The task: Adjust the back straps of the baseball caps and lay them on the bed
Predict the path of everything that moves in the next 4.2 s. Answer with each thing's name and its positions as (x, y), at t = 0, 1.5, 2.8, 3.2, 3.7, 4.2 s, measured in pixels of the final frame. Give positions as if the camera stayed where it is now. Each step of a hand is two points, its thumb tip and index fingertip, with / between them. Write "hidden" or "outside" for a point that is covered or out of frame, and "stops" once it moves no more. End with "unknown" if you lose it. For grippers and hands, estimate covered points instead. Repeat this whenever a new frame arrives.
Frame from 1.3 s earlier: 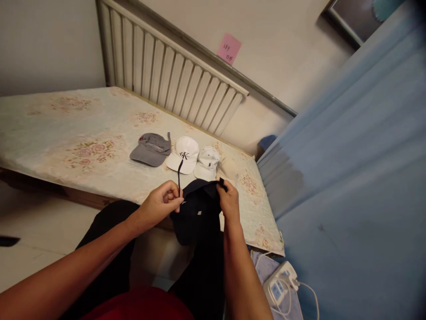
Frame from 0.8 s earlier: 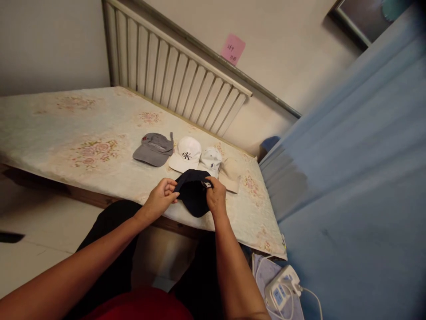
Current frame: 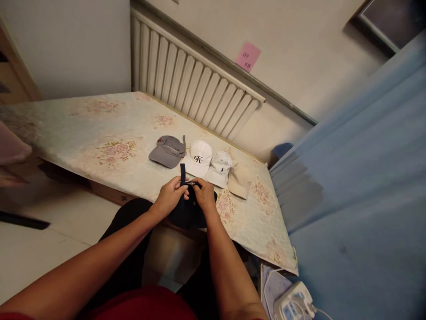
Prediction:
left hand: (189, 186)/(189, 180) (189, 182)/(186, 184) (188, 192)/(189, 192) (187, 192)/(190, 193) (189, 188)/(186, 185) (190, 185)/(185, 184)
right hand: (195, 184)/(189, 183) (184, 213)/(180, 205) (194, 190)/(195, 190) (193, 191)/(194, 192) (198, 196)/(195, 196) (193, 200)/(190, 204)

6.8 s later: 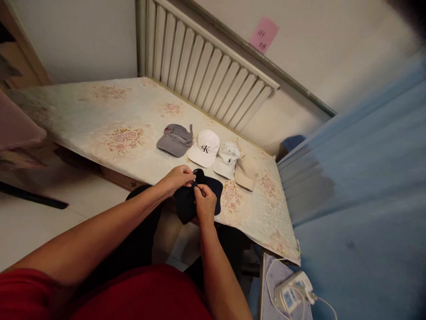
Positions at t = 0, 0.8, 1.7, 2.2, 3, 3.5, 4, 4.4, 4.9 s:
left hand: (197, 177)/(193, 176) (197, 178)/(195, 178) (194, 184)/(196, 181) (196, 183)/(195, 184) (194, 171)/(193, 174) (185, 181)/(186, 173) (181, 190)/(189, 181) (176, 192)/(186, 183) (176, 195)/(185, 186)
right hand: (197, 187)/(194, 188) (197, 186)/(195, 188) (197, 187)/(196, 189) (198, 187)/(199, 180) (192, 189)/(194, 190) (198, 186)/(198, 189) (199, 186)/(199, 190) (197, 187)/(200, 191) (195, 190)/(199, 194)

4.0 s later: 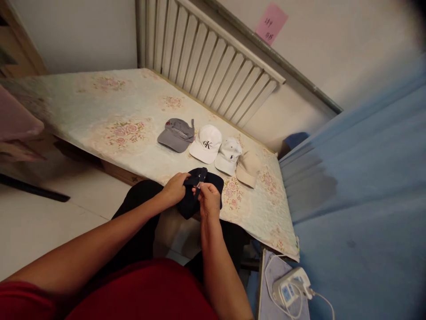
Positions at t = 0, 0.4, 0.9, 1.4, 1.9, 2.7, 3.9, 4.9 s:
left hand: (182, 186)/(190, 176) (178, 187)/(187, 178) (178, 190)/(186, 182) (180, 189)/(186, 181) (189, 194)/(189, 191) (190, 191)/(190, 194) stops
right hand: (201, 182)/(201, 186) (199, 183)/(202, 187) (197, 186)/(200, 190) (194, 190)/(199, 186) (195, 188)/(197, 185) (194, 181)/(193, 184) (192, 184)/(193, 186) (190, 185)/(193, 189)

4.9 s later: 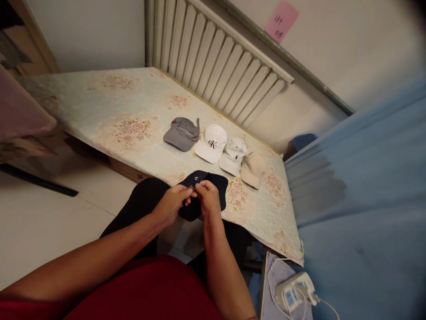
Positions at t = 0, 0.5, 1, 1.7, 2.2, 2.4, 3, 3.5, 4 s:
dark navy baseball cap: (200, 195) (200, 195) (200, 194) (200, 194) (204, 195) (209, 188) (199, 182) (202, 186) (204, 188)
left hand: (194, 190)/(194, 194) (194, 189)/(193, 195) (193, 187)/(194, 195) (193, 189)/(191, 197) (195, 194)/(195, 193) (190, 181)/(189, 182) (194, 195)/(193, 197) (205, 184)/(209, 177) (211, 190)/(211, 189)
right hand: (195, 184)/(198, 188) (195, 185)/(198, 188) (196, 184)/(197, 186) (192, 184)/(195, 190) (206, 180)/(205, 182) (217, 161)/(220, 166) (217, 181)/(216, 182) (217, 192)/(213, 182) (219, 194)/(216, 189)

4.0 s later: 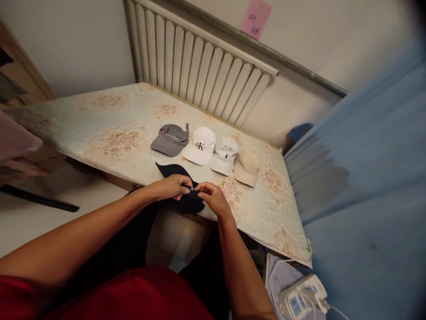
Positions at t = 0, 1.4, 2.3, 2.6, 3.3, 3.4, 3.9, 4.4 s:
dark navy baseball cap: (183, 190) (180, 190) (176, 194) stops
right hand: (199, 195)/(195, 191) (199, 193)/(195, 197) (193, 193)/(191, 193) (193, 193)/(191, 194) (192, 194)/(190, 193) stops

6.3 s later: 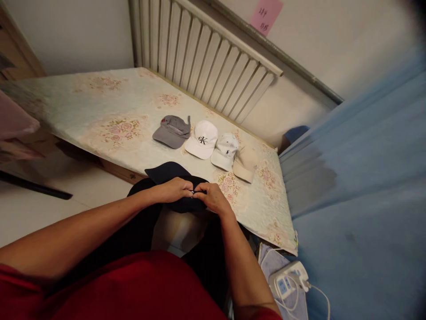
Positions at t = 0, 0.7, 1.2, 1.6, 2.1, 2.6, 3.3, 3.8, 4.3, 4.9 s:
dark navy baseball cap: (181, 188) (182, 198) (184, 212) (187, 218) (193, 188) (197, 182) (200, 192) (204, 211) (202, 213) (205, 217)
left hand: (192, 195)/(188, 198) (182, 194)/(177, 197) (185, 197)/(178, 200) (187, 199)/(180, 201) (194, 173)/(192, 178) (189, 166)/(193, 167) (188, 178)/(194, 174) (194, 195)/(202, 187) (191, 198)/(202, 199) (197, 202)/(202, 205)
right hand: (194, 194)/(192, 195) (195, 197)/(195, 200) (196, 199)/(199, 205) (196, 198)/(197, 203) (234, 178)/(229, 176) (220, 198)/(215, 198) (219, 200)/(219, 190) (225, 223)/(225, 203) (228, 215)/(220, 206) (236, 214)/(231, 205)

